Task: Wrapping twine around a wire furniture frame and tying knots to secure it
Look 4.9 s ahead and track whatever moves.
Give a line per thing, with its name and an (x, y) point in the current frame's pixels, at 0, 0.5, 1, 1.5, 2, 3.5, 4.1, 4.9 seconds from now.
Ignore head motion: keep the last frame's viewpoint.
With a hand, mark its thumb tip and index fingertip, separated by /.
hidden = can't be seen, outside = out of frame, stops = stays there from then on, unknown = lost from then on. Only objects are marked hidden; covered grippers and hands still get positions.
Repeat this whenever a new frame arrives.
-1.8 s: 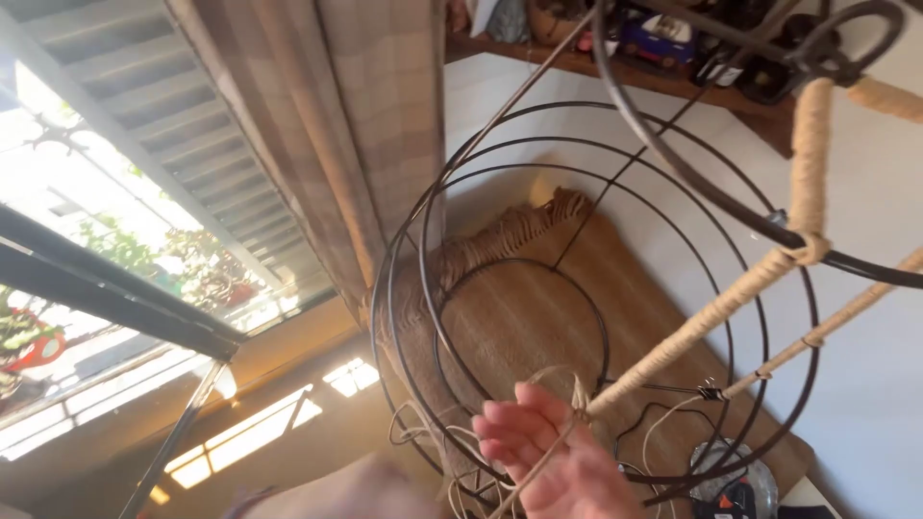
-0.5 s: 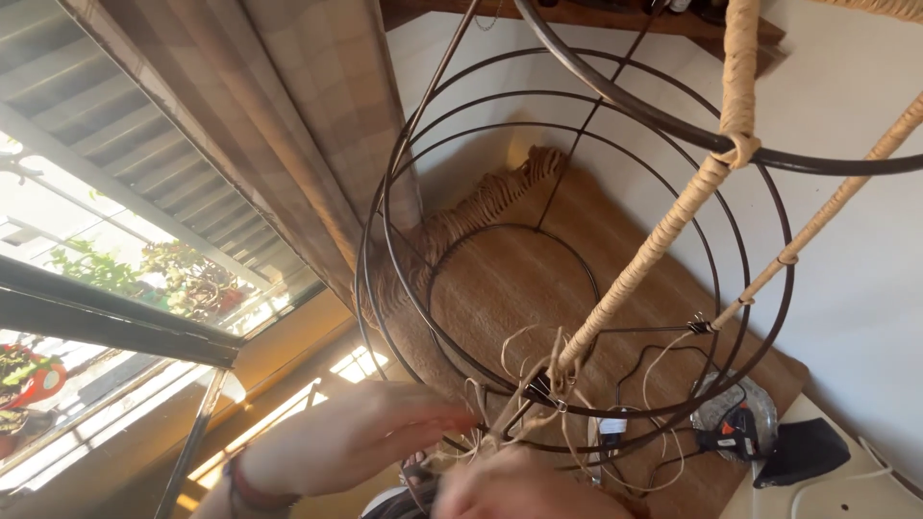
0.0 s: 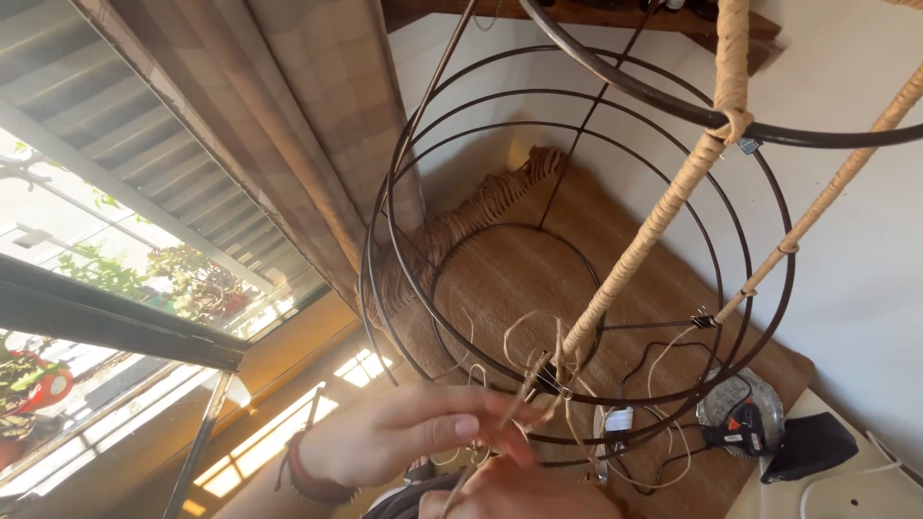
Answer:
long strand of tan twine: (498, 430) (520, 434) (495, 360) (507, 429) (472, 430) (497, 426) (513, 396) (508, 420)
left hand: (476, 427)/(520, 426) (464, 410)/(515, 424) (467, 413)/(517, 416) (459, 447)/(487, 465) (443, 435)/(460, 456) (370, 315)/(431, 301) (477, 493)/(467, 490) (468, 421)/(514, 417)
right hand: (448, 497)/(456, 485) (474, 491)/(450, 456) (450, 471)/(459, 479) (465, 488)/(437, 440) (468, 470)/(442, 432) (502, 497)/(500, 512) (611, 412)/(565, 428) (491, 471)/(492, 447)

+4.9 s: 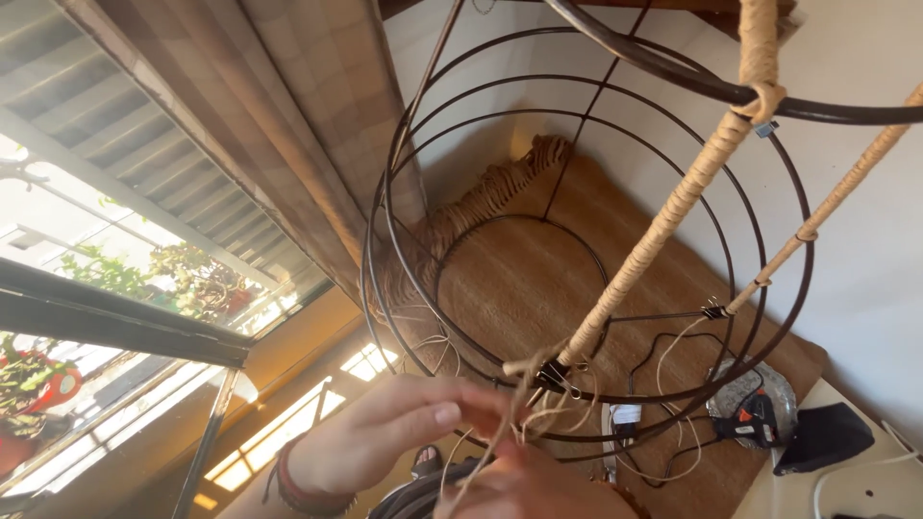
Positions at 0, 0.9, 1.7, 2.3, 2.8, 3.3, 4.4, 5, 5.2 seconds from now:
long strand of tan twine: (508, 418) (505, 419) (528, 438) (521, 423) (489, 438) (499, 425) (511, 439) (513, 418) (521, 415)
left hand: (463, 422)/(511, 417) (471, 448)/(464, 472) outside (465, 450)/(494, 457) (457, 447)/(486, 444) (455, 436)/(489, 432) (468, 507)/(499, 517) (454, 450)/(474, 458) (461, 431)/(500, 438)
right hand: (491, 470)/(492, 445) (527, 499)/(502, 502) (549, 428)/(501, 393) (577, 452)/(555, 475) (543, 440)/(521, 476) (524, 480)/(532, 469) (504, 476)/(473, 477) (565, 465)/(508, 444) (475, 481)/(475, 482)

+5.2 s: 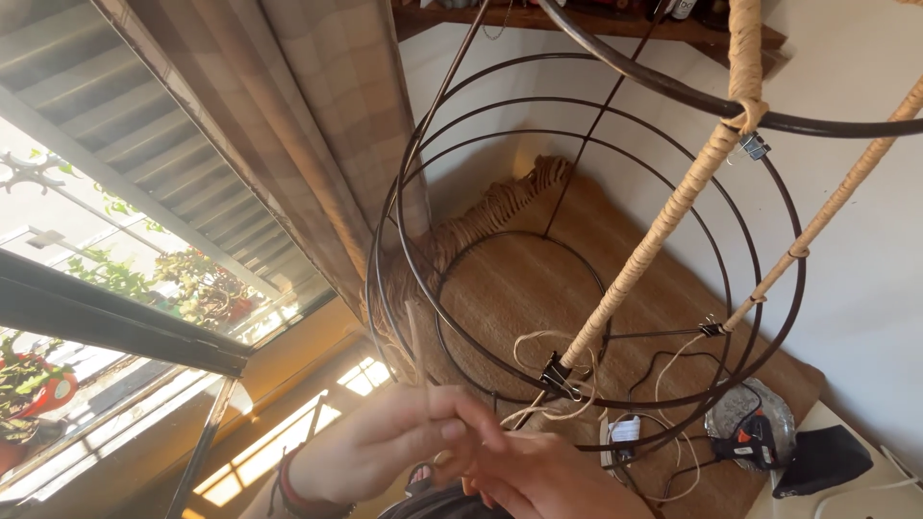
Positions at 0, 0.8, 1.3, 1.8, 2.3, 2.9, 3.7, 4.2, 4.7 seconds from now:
long strand of tan twine: (522, 414) (569, 384) (628, 325) (538, 327) (556, 266) (531, 305) (531, 301) (512, 230) (529, 364)
left hand: (465, 425)/(502, 433) (535, 316)/(558, 325) (510, 300)/(541, 308) (384, 315)/(385, 348) (404, 304)/(416, 304) (424, 331)/(422, 360) (435, 329)/(439, 365) (383, 328)/(382, 290) (448, 421)/(445, 425)
right hand: (476, 480)/(476, 482) (554, 397)/(582, 388) (744, 372)/(749, 370) (652, 319)/(685, 304) (640, 263)/(630, 264) (629, 302)/(614, 323) (640, 262)/(647, 255) (616, 281)/(599, 287) (648, 299)/(633, 302)

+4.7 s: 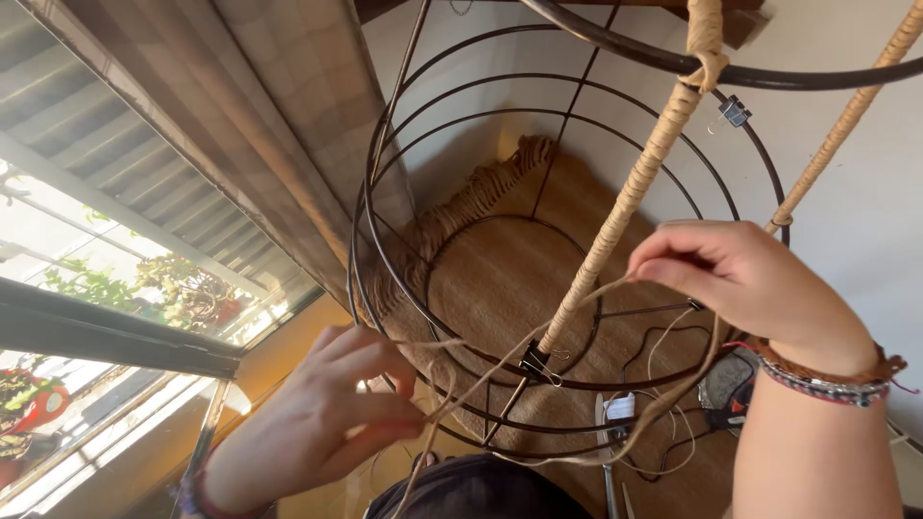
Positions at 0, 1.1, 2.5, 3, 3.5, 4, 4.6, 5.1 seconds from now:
long strand of tan twine: (512, 353) (528, 426) (536, 435) (538, 423) (537, 422) (528, 424) stops
left hand: (426, 419)/(426, 422) (491, 492)/(481, 497) (484, 485)/(521, 488) (485, 460)/(507, 476) (493, 468)/(522, 473) (495, 462)/(510, 463) (492, 447)/(502, 454) (480, 464)/(499, 478)
right hand: (632, 278)/(617, 281) (524, 466)/(487, 440) (543, 472)/(499, 444) (526, 463)/(500, 437) (550, 468)/(504, 441) (528, 462)/(512, 472) (534, 457)/(497, 426) (532, 463)/(506, 421)

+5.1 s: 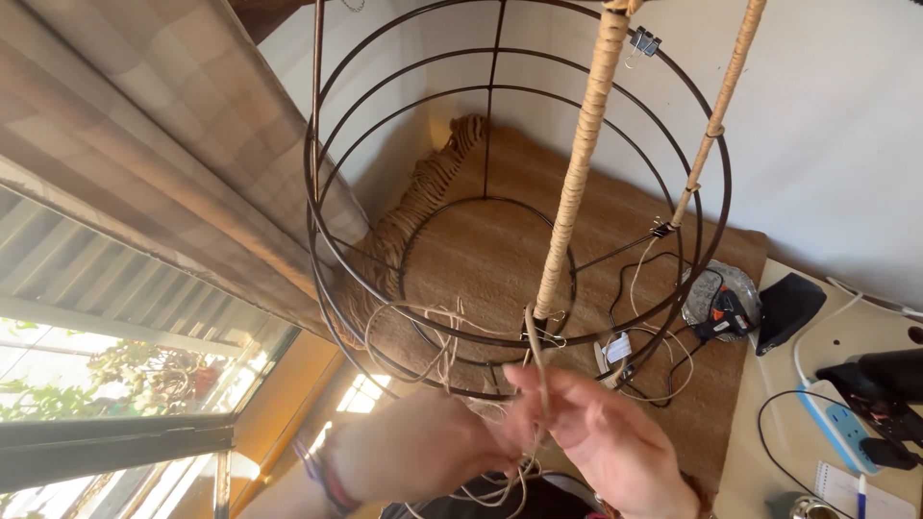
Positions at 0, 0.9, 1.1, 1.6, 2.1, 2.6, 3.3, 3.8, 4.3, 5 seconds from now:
long strand of tan twine: (539, 404) (474, 433) (472, 431) (473, 436) (529, 409) (547, 435) (557, 402) (496, 426) (491, 416) (512, 376)
large black binder clip: (538, 330) (538, 330) (538, 330) (521, 341) (693, 321) (726, 268) (703, 256) stops
left hand: (503, 457)/(524, 464) (477, 393)/(497, 386) (503, 341)/(503, 315) (507, 352)/(487, 351) (509, 352)/(495, 352) (528, 368)/(513, 367) (569, 464)/(564, 457) (509, 347)/(503, 326) (507, 338)/(496, 331) (514, 468)/(517, 452)
right hand: (552, 440)/(516, 406) (513, 453)/(491, 430) (537, 429)/(508, 390) (540, 355)/(548, 330) (701, 336)/(697, 323) (731, 281)/(707, 279) (609, 418)/(540, 383) (612, 348)/(635, 359) (501, 302)/(545, 275) (568, 446)/(574, 418)

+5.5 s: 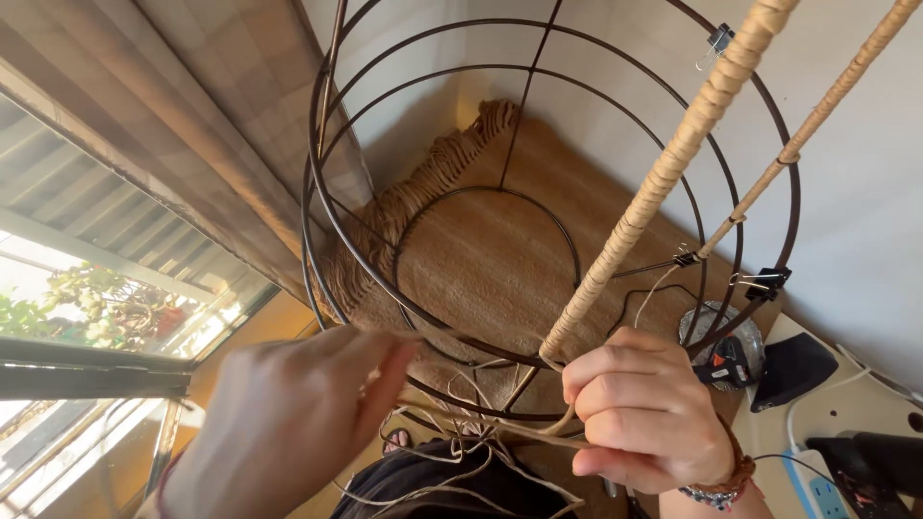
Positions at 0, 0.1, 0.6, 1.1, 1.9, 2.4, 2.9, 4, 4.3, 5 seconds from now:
long strand of tan twine: (498, 422) (488, 415) (500, 442) (494, 438) (480, 453) (488, 451) (480, 397) (532, 393) (543, 381) (564, 342)
left hand: (429, 379)/(400, 370) (426, 395)/(401, 332) (541, 302)/(528, 313) (485, 261)/(473, 250) (562, 281)/(556, 247) (519, 347)/(520, 342) (481, 427)/(527, 409) (594, 400)/(594, 325) (597, 330)/(584, 304) (571, 367)/(553, 358)
right hand: (579, 462)/(605, 441) (578, 467)/(604, 442) (547, 489)/(558, 479) (540, 462)/(544, 465) (496, 502)/(506, 508) (527, 473)/(522, 494) (555, 436)/(565, 465) (539, 309)/(535, 291) (558, 308)/(556, 289) (532, 403)/(544, 391)

